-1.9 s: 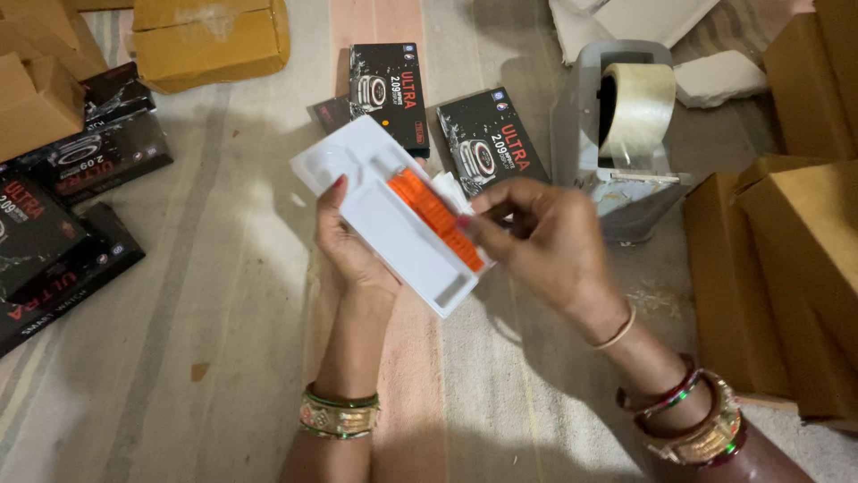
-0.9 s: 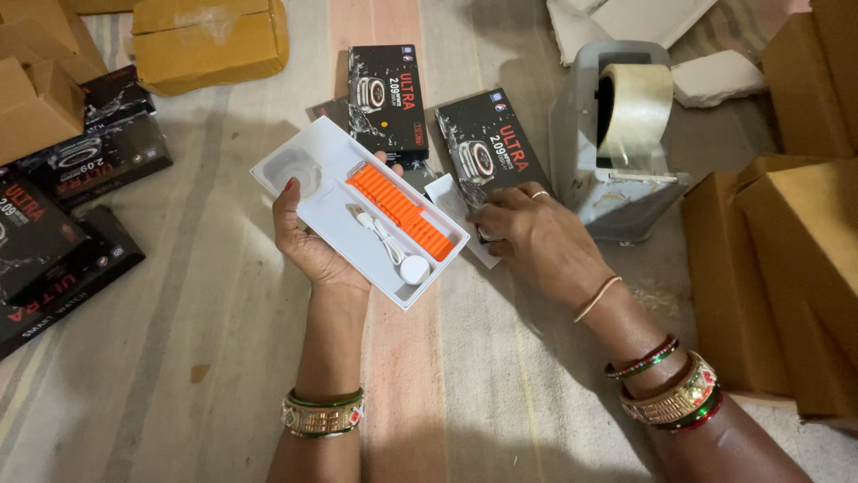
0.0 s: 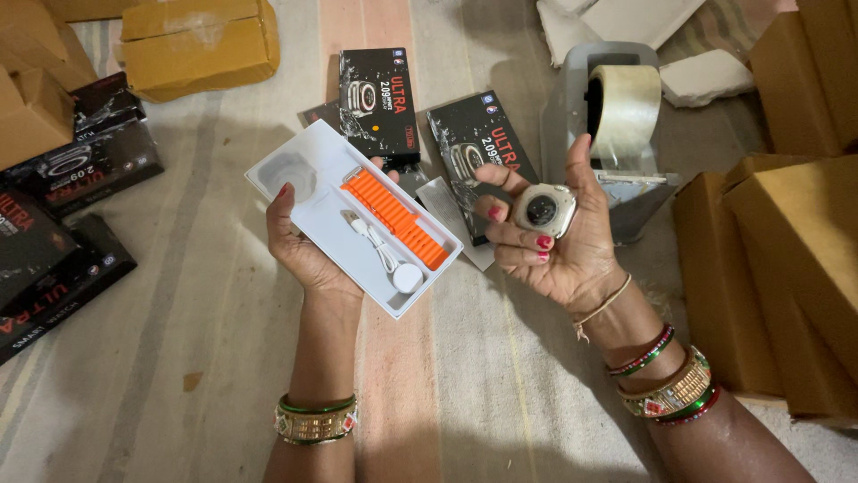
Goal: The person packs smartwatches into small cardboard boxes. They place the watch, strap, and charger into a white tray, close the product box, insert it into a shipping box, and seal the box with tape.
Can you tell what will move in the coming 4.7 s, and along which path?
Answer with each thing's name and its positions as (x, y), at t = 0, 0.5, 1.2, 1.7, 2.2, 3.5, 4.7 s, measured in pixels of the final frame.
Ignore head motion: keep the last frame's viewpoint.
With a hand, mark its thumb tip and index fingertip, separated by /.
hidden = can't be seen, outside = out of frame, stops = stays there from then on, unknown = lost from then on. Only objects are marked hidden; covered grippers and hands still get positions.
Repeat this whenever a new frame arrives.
white plastic tray: (354, 217) (359, 218) (408, 259) (429, 279) (463, 279) (364, 244) (384, 242)
smartwatch body: (544, 211) (537, 214) (480, 201) (479, 198) (468, 200) (331, 171) (343, 179)
orange watch strap: (395, 219) (400, 221) (433, 287) (450, 316) (487, 313) (394, 265) (416, 255)
white paper leaflet: (453, 220) (453, 220) (453, 220) hidden hidden (447, 214) (459, 246)
left hand: (283, 190)/(331, 145) (288, 190)/(344, 147) (365, 173)/(419, 182) (408, 186)/(467, 209) (433, 187)/(475, 183) (280, 162)/(385, 165) (301, 168)/(390, 159)
right hand: (595, 134)/(489, 176) (585, 131)/(481, 186) (485, 199)/(491, 166) (497, 180)/(503, 164) (481, 196)/(502, 187) (470, 270)/(478, 250) (476, 229)/(492, 209)

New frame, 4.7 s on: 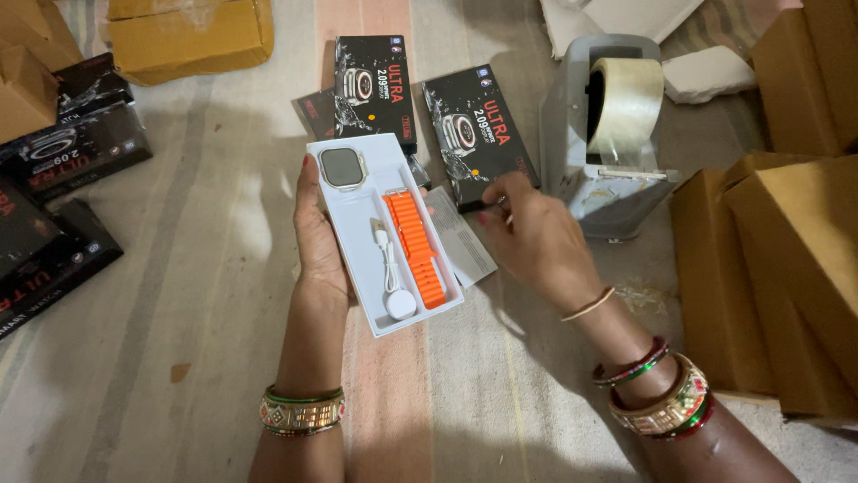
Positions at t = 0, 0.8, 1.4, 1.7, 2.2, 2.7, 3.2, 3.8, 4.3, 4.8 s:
white plastic tray: (383, 233) (387, 229) (412, 231) (401, 225) (388, 219) (370, 249) hidden hidden hidden hidden
smartwatch body: (342, 166) (342, 165) (361, 167) (343, 170) (328, 171) hidden hidden hidden hidden hidden
orange watch strap: (416, 248) (421, 244) (446, 243) (436, 232) (427, 221) hidden hidden hidden hidden hidden
white paper leaflet: (460, 239) (459, 159) (415, 252) (407, 243) (400, 236) hidden hidden hidden hidden hidden
black ULTRA watch box (lid): (479, 137) (480, 132) (480, 132) (470, 132) (402, 117) (362, 214) (366, 214) (382, 219) (428, 236) (441, 207)
left hand: (297, 154)/(390, 147) (300, 158)/(372, 144) (318, 156)/(385, 136) (299, 165)/(394, 144) (285, 173)/(348, 142) (270, 180)/(322, 143) (277, 184)/(330, 146) (322, 165)/(366, 147) (360, 165)/(387, 157) (447, 210)/(442, 189)
right hand: (478, 222)/(495, 201) (469, 207)/(478, 182) (458, 210)/(482, 174) (455, 202)/(506, 145) (466, 192)/(477, 137) (427, 309)/(418, 193) (429, 317)/(407, 204) (438, 326)/(418, 204) (446, 232)/(440, 192) (463, 207)/(460, 171)

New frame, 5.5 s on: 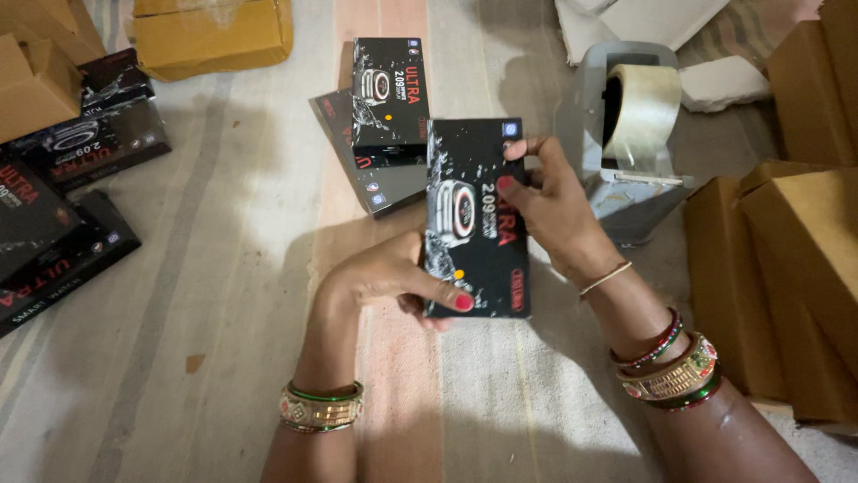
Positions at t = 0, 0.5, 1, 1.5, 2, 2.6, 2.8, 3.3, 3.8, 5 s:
black ULTRA watch box (lid): (476, 217) (453, 278) (454, 305) (431, 349) (416, 330) (447, 397) (445, 361) (656, 234) (627, 228) (470, 323)
small brown cardboard shipping box: (32, 86) (32, 86) (32, 86) (32, 86) (32, 86) outside outside (399, 293) (428, 294) (461, 289)
left hand: (460, 299)/(465, 263) (396, 314)/(394, 291) (428, 329)/(389, 285) (429, 363)/(362, 264) (297, 226)/(253, 212) outside outside (442, 357)/(456, 370) (365, 234)/(357, 237) (349, 277)/(328, 198)
right hand: (502, 184)/(513, 155) (513, 212)/(511, 184) (461, 241)/(458, 191) (464, 247)/(491, 204) (494, 246)/(491, 239) (534, 299)/(524, 273) (535, 269)/(535, 249) (692, 213)/(753, 196) (664, 208)/(711, 195) (561, 270)/(588, 178)

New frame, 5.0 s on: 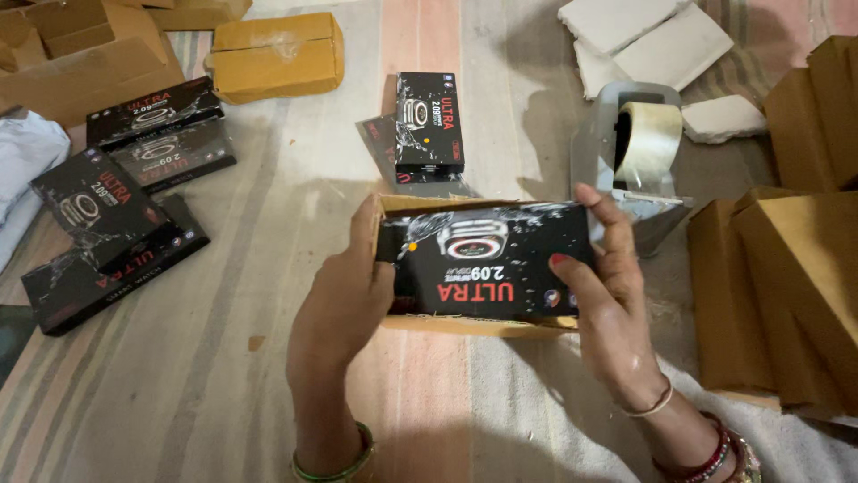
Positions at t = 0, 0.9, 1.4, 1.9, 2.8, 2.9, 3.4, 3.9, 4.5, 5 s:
black ULTRA watch box (lid): (485, 262) (473, 257) (472, 243) (473, 269) (464, 261) (464, 261) (464, 261) (464, 261) hidden hidden
small brown cardboard shipping box: (476, 272) (471, 270) (465, 259) (473, 267) (470, 265) (470, 264) (462, 263) (459, 266) (457, 257) (457, 258)
left hand: (378, 267)/(364, 200) (374, 274)/(402, 239) (370, 272)/(398, 238) (391, 277)/(401, 243) (438, 263)/(421, 242) (447, 279)/(420, 246) (410, 267)/(359, 183) (401, 273)/(384, 233) (395, 258)/(394, 245) (481, 330)/(444, 223)
right hand: (562, 264)/(586, 186) (533, 293)/(542, 235) (573, 255)/(580, 204) (555, 282)/(548, 268) (536, 259)/(529, 242) (541, 266)/(528, 242) (525, 279)/(573, 179) (525, 297)/(538, 229) (532, 305)/(520, 216) (531, 302)/(514, 222)

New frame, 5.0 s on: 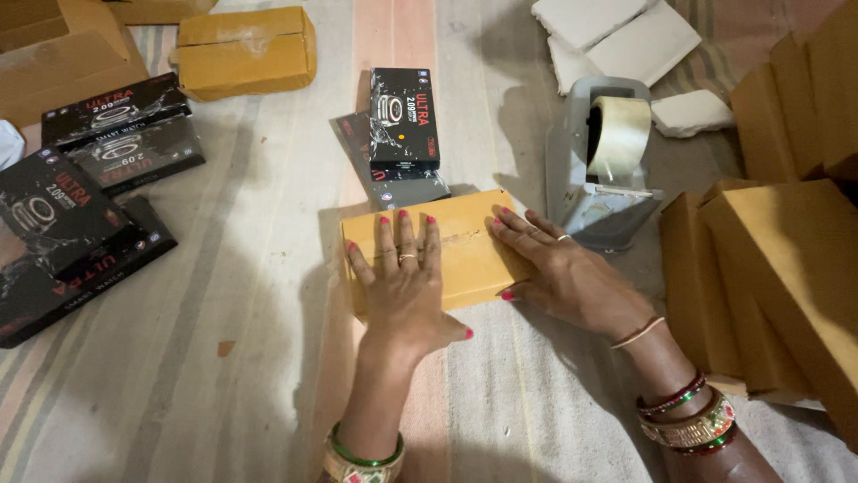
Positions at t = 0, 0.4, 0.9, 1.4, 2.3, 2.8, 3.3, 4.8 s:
grey tape dispenser with tape roll: (602, 162) (602, 162) (602, 162) (603, 163) (589, 151) stops
left hand: (463, 327)/(425, 220) (449, 297)/(437, 214) (450, 292)/(441, 213) (452, 293)/(442, 211) (456, 298)/(448, 215) (453, 301)/(448, 217) (455, 302)/(447, 217) (457, 299)/(420, 217)
right hand: (513, 298)/(495, 218) (502, 290)/(486, 220) (604, 198)/(637, 156) (619, 180)/(670, 160) (589, 170)/(633, 163) (629, 152)/(625, 159) (638, 178)/(640, 177) (608, 193)/(616, 201)

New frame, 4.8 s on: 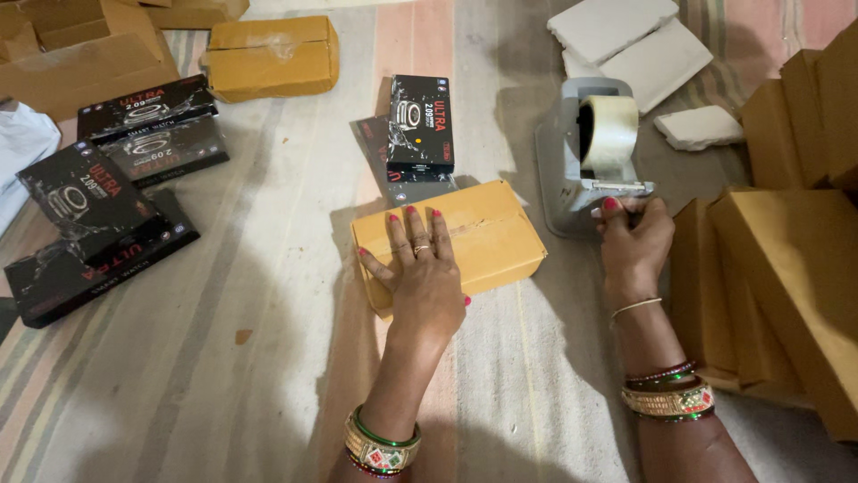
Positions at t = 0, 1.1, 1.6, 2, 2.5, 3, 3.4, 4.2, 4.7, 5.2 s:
strip of clear tape: (603, 209) (522, 237) (440, 232) (433, 230) (449, 229) hidden hidden (446, 237) (453, 238) (453, 239)
left hand: (461, 295)/(428, 214) (463, 302)/(417, 223) (450, 308)/(429, 235) (446, 307)/(425, 241) (448, 313)/(419, 201) (453, 311)/(402, 211) (443, 312)/(416, 207) (469, 302)/(419, 203) (378, 203)/(348, 178) (377, 204)/(339, 190)
right hand: (610, 198)/(617, 205) (533, 239)/(529, 237) (454, 232)/(457, 229) (443, 232)/(453, 224) (463, 225)/(506, 168) (442, 251)/(446, 238) (435, 285)/(429, 219) (473, 219)/(491, 177) (494, 213)/(511, 179) (493, 213)/(509, 181)

